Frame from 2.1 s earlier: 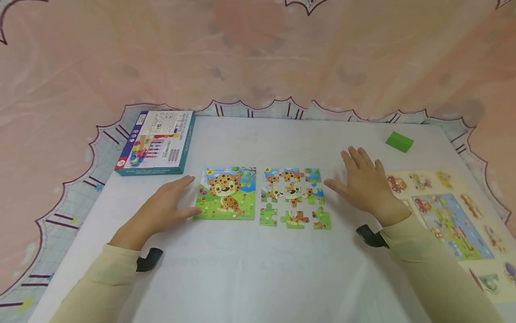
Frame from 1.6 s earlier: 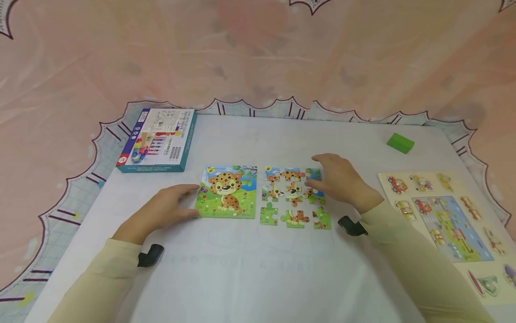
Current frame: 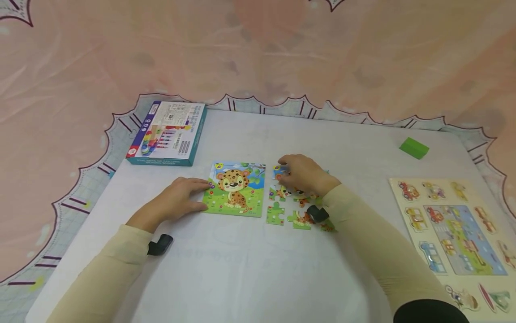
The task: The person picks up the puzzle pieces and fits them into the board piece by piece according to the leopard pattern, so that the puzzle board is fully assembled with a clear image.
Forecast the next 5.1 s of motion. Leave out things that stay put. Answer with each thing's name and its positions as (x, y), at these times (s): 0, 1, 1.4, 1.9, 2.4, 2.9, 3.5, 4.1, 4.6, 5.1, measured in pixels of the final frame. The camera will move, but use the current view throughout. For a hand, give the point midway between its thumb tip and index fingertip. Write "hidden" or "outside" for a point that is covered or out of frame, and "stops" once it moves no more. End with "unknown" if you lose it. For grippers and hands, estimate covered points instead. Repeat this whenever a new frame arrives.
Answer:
jigsaw corner piece with yellow logo and leopard ear: (280, 172) (279, 172) (279, 172) (278, 169) (268, 171) (260, 173) (257, 173) (246, 173) (232, 172) (226, 171)
right hand: (273, 171) (276, 170) (276, 170) (276, 167) (266, 167) (257, 170) (254, 170) (243, 171) (232, 172) (227, 171)

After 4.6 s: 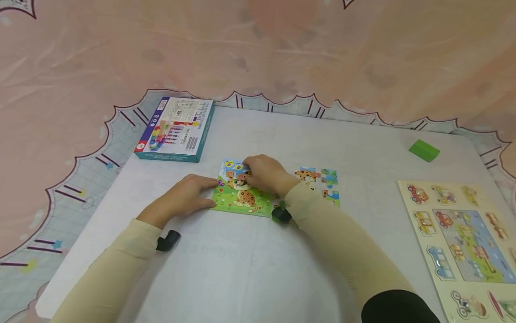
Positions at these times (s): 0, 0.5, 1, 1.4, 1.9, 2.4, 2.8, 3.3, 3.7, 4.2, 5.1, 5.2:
right hand: (238, 170) (234, 169) (231, 168) (229, 168) (229, 167) (229, 168) (230, 168) (230, 168) (230, 167) (244, 162) (289, 171) (293, 172)

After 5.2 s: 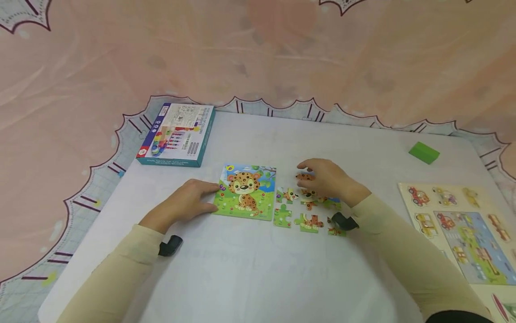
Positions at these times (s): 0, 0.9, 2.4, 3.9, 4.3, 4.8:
jigsaw piece with spotted leopard forehead: (306, 177) (306, 178) (306, 176) (299, 173) (295, 172) (289, 173)
right hand: (292, 176) (308, 177) (306, 176) (299, 171) (296, 170) (291, 171)

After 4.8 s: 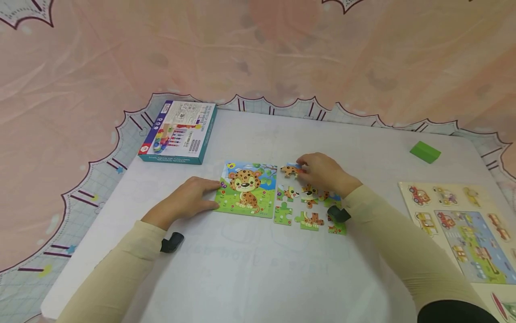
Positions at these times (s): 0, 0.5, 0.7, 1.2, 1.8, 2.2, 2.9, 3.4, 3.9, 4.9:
jigsaw piece with spotted leopard forehead: (290, 171) (281, 172) (277, 173) (268, 174) (259, 174) (255, 173) (251, 172) stops
right hand: (292, 169) (283, 170) (278, 170) (269, 173) (261, 174) (256, 173) (253, 172) (252, 172) stops

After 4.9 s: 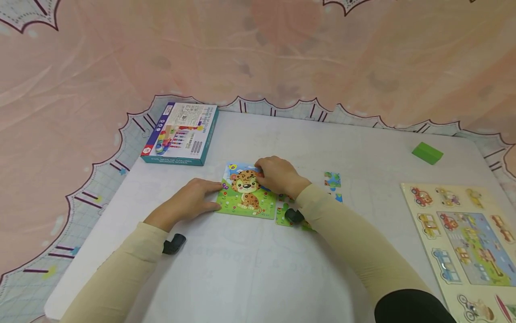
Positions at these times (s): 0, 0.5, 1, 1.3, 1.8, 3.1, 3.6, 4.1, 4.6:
right hand: (250, 172) (250, 173) (249, 173) (249, 172) (248, 172) (247, 172) (257, 166) (278, 168) (302, 171)

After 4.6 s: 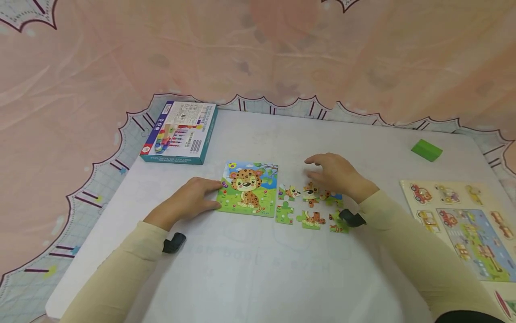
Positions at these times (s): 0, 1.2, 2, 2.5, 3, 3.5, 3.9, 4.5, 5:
jigsaw corner piece with blue sky and leaves: hidden (331, 176) (330, 176) (329, 174) (325, 174) (311, 171) (298, 172) (284, 172) (274, 172)
right hand: (301, 169) (329, 176) (329, 175) (328, 173) (324, 171) (311, 168) (297, 169) (281, 170) (273, 170)

